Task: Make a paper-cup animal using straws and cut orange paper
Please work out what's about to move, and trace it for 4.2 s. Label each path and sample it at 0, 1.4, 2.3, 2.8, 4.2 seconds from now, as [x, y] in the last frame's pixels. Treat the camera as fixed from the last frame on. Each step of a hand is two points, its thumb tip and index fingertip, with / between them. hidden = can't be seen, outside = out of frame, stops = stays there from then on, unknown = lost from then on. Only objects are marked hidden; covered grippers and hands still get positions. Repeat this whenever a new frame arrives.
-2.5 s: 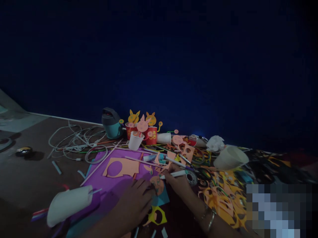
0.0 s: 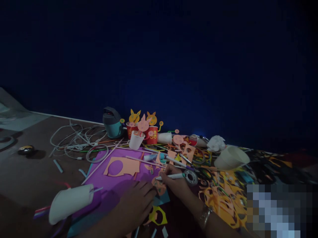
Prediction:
white marker pen: [171, 177] [180, 172] [185, 176] [194, 169] [214, 150]
right hand: [161, 173]/[165, 177] [169, 163]/[170, 169] [172, 163]/[173, 167] [182, 156]/[180, 160] [217, 147]/[210, 145]

